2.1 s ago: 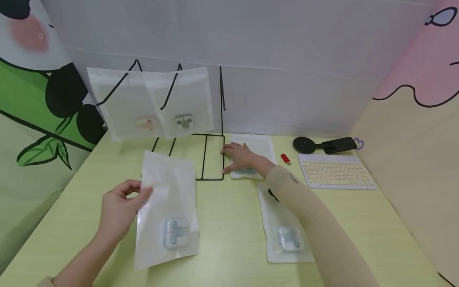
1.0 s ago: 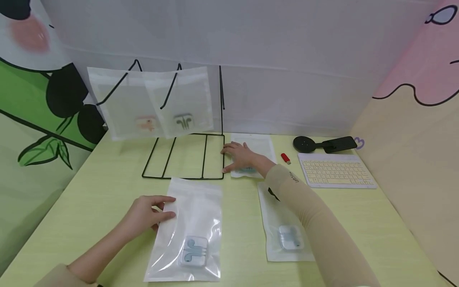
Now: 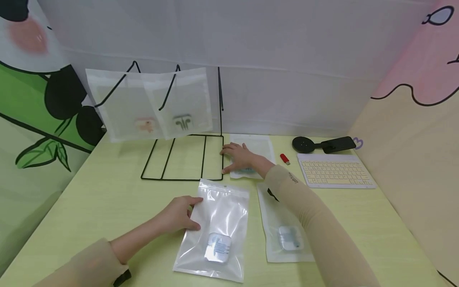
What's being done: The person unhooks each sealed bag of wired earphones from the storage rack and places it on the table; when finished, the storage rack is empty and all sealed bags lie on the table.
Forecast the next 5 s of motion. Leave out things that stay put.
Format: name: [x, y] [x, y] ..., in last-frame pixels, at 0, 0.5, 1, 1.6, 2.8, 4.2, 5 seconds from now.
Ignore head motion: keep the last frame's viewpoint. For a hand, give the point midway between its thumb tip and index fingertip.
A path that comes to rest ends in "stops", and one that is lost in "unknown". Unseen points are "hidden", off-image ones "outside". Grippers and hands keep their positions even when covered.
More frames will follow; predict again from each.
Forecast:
white bag of black earphones: [179, 104] [179, 104] [179, 104] [179, 104] [180, 103] [174, 110] [172, 114]
left hand: [196, 213] [202, 214] [198, 214] [178, 164] [154, 107] [163, 113] [161, 115]

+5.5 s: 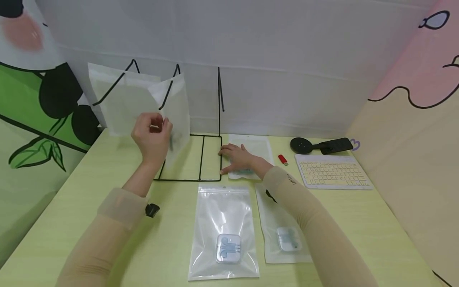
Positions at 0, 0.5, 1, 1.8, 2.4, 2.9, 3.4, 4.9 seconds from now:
white bag of black earphones: [173, 119] [173, 126] [170, 131] [165, 144] [160, 155] [159, 166] [154, 177] [149, 215]
left hand: [158, 120] [158, 127] [155, 133] [149, 146] [141, 159] [134, 166] [122, 165] [128, 190]

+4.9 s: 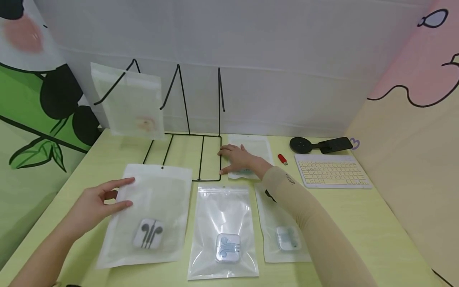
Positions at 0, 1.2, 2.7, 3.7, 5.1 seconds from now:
white bag of black earphones: [149, 214] [152, 233] stops
left hand: [128, 190] [133, 215] [128, 189] [109, 99] [104, 86]

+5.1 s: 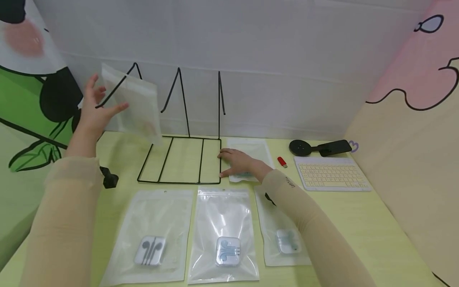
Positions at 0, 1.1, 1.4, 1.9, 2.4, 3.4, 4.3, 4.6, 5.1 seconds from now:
white bag of pink earphones: [133, 106] [128, 113] [129, 114] [125, 117] [123, 124] [112, 141] [97, 157] [92, 164] [77, 178]
left hand: [105, 89] [111, 102] [112, 103] [108, 105] [105, 110] [91, 126] [75, 140] [70, 146] [56, 155]

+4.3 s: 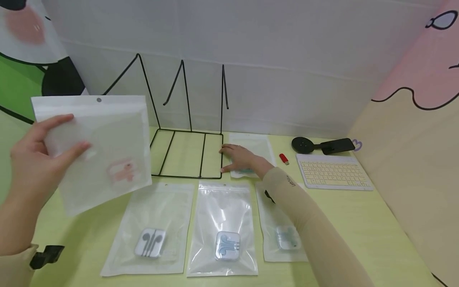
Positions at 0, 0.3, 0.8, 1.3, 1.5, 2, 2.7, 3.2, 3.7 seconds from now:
white bag of pink earphones: [98, 150] [92, 157] [78, 171] [61, 193] [58, 201] [59, 215] [72, 221] [76, 222] [78, 224]
left hand: [76, 133] [71, 138] [57, 147] [49, 159] [48, 166] [57, 176] [70, 183] [75, 188] [78, 197]

